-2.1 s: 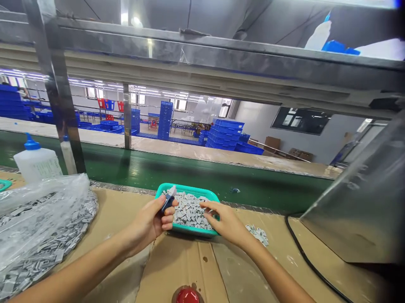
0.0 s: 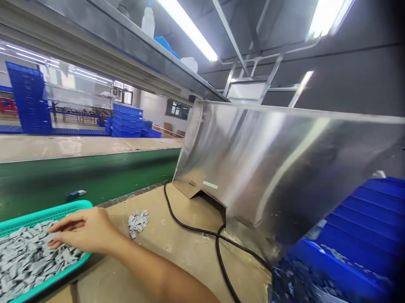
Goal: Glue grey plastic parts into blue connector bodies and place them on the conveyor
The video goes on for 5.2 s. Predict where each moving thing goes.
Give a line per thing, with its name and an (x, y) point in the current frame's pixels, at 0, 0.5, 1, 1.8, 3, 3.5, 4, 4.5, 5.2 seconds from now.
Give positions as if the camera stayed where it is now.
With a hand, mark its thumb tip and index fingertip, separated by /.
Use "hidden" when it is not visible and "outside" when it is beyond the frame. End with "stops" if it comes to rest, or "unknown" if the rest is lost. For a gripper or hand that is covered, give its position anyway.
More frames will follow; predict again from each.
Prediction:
blue connector body: (76, 194) (30, 210) outside outside hidden hidden hidden hidden hidden

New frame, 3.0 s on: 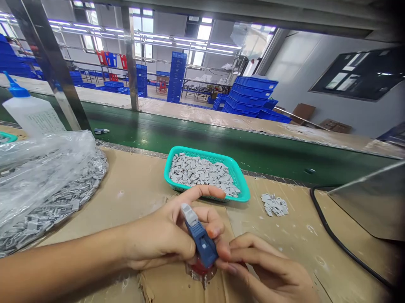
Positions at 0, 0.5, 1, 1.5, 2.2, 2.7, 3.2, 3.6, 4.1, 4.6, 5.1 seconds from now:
blue connector body: (200, 237) (186, 174) (186, 183) (193, 194) (200, 196) (201, 201) (198, 209) (199, 203) (183, 160) (169, 139) (161, 138)
small grey plastic part: hidden (210, 257) (210, 260) (219, 256) (246, 211) (238, 198) (211, 207) (214, 201) hidden hidden hidden
left hand: (193, 266)/(222, 199) (201, 198)/(198, 186) (200, 197)/(200, 187) (201, 211)/(191, 197) (209, 210)/(212, 192) (210, 214)/(208, 180) (208, 217)/(213, 183) (214, 212)/(203, 183) (183, 150)/(200, 151) (171, 141)/(170, 141) (192, 138)/(192, 131)
right hand: (234, 262)/(218, 260) (222, 261)/(208, 261) (227, 263)/(209, 264) (240, 261)/(218, 259) (263, 224)/(247, 222) (245, 205)/(235, 203) (226, 209)/(212, 214) (227, 214)/(214, 200) (254, 145)/(240, 144) (226, 176)/(211, 177) (233, 174)/(216, 169)

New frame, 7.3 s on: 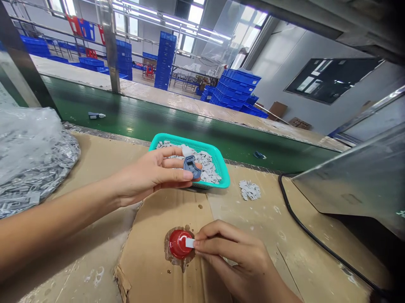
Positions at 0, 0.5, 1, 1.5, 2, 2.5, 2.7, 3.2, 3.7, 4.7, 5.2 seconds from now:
blue connector body: (191, 165) (188, 174) (195, 173) (185, 177) (196, 187) (191, 175) hidden (144, 98) (52, 108) stops
blue connector body: (259, 156) (259, 156) (259, 156) (259, 156) (259, 156) (259, 156) (259, 156) (259, 156) (259, 156) (182, 151) (175, 174)
small grey plastic part: (190, 243) (190, 242) (203, 232) (198, 238) (203, 186) (195, 180) hidden hidden hidden hidden hidden
small grey plastic part: hidden hidden hidden hidden hidden hidden hidden hidden hidden (200, 160) (191, 186)
left hand: (194, 173)/(193, 156) (190, 170)/(196, 168) (194, 181)/(196, 168) (194, 184)/(188, 175) (201, 204)/(184, 187) (201, 196)/(191, 179) (202, 165)/(200, 169) (146, 116)/(149, 120) (194, 132)/(194, 125) (202, 159)/(196, 165) (194, 186)/(182, 195)
right hand: (209, 244)/(194, 248) (209, 242)/(193, 246) (221, 235)/(205, 239) (222, 233)/(204, 241) (210, 190)/(202, 192) (209, 188)/(196, 190) (204, 179)/(198, 176) (201, 162)/(188, 156) (204, 156)/(194, 157) (200, 157)/(191, 159) (202, 191)/(188, 189)

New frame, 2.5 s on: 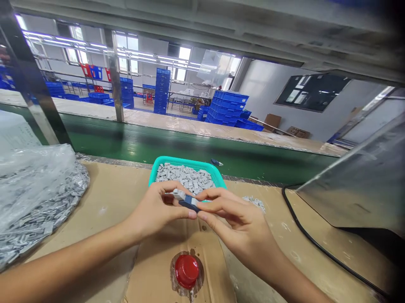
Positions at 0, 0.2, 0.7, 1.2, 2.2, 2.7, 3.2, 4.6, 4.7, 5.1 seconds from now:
blue connector body: (187, 200) (173, 184) (148, 136) (82, 153) stops
blue connector body: (216, 162) (216, 162) (216, 162) (216, 162) (180, 179) (175, 200) (173, 202) (174, 191) (176, 195) (174, 199)
small grey plastic part: hidden hidden hidden hidden (198, 182) (192, 208) (195, 235) (198, 251) (194, 259) (194, 260)
left hand: (201, 217)/(191, 201) (198, 189)/(198, 191) (149, 144)/(152, 147) (193, 153)/(192, 147) (199, 182)/(196, 187) (194, 208)/(185, 217) (188, 214)/(191, 213) (177, 195)/(186, 192) (178, 201)/(186, 193) (180, 216)/(187, 202)
right hand: (207, 209)/(197, 212) (202, 201)/(197, 198) (202, 182)/(189, 177) (204, 176)/(195, 178) (197, 180)/(191, 181) (202, 212)/(190, 210) (206, 238)/(195, 240) (213, 254)/(198, 258) (213, 256)/(197, 262) (213, 257)/(197, 261)

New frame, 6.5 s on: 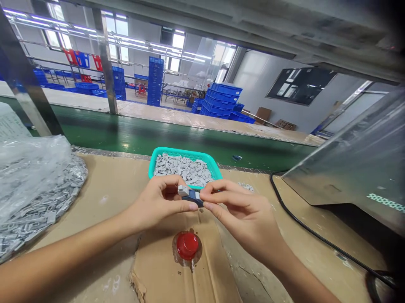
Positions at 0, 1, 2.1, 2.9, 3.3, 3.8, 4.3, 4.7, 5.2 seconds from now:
blue connector body: (192, 197) (145, 130) (114, 137) (114, 137) (114, 137) (114, 137) (114, 137) (114, 137) hidden
blue connector body: (237, 157) (237, 157) (226, 127) (208, 222) (196, 250) (150, 196) (150, 221) (160, 209) (162, 214)
small grey plastic part: hidden hidden hidden hidden hidden (194, 239) (190, 242) (189, 243) (199, 199)
left hand: (198, 206)/(181, 199) (146, 128)/(156, 130) (209, 142)/(212, 142) (230, 236)/(211, 233) (218, 253)/(197, 244) (157, 201)/(166, 191) (167, 193)/(168, 198) (166, 208)/(174, 195) (171, 209)/(178, 195)
right hand: (205, 200)/(196, 201) (209, 175)/(204, 176) (200, 172)/(195, 168) (234, 250)/(216, 212) (231, 267)/(210, 253) (208, 243)/(195, 246) (204, 245)/(190, 248) (203, 249)/(190, 254) (203, 204)/(201, 202)

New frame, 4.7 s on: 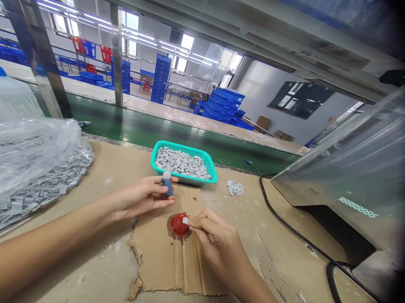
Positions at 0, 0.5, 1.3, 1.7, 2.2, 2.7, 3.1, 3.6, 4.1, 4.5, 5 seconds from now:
blue connector body: (167, 184) (172, 183) (172, 181) (171, 176) (149, 155) (149, 135) (141, 132) (127, 126) stops
blue connector body: (248, 162) (248, 162) (248, 162) (248, 162) (248, 162) (248, 162) (248, 162) (248, 162) (214, 144) (197, 135) (183, 127)
small grey plastic part: (186, 221) (199, 183) (178, 184) (173, 180) hidden hidden hidden hidden hidden hidden hidden
small grey plastic part: hidden hidden hidden hidden hidden hidden hidden (192, 158) (195, 162) (212, 192) (200, 222)
left hand: (169, 189)/(176, 181) (175, 188)/(180, 179) (177, 191)/(174, 184) (177, 187)/(171, 181) (150, 154)/(158, 156) (147, 139)/(146, 138) (153, 136)/(155, 130) (197, 162)/(192, 163) (199, 158)/(190, 162) (197, 136)/(200, 133) (183, 136)/(181, 131)
right hand: (197, 225)/(186, 231) (202, 185)/(199, 187) (181, 184)/(179, 188) (183, 186)/(174, 189) (204, 169)/(197, 166) (198, 171)/(188, 171) (196, 174)/(189, 172) (192, 161)/(189, 163) (202, 163)/(192, 166) (217, 192)/(210, 195) (213, 220)/(197, 225)

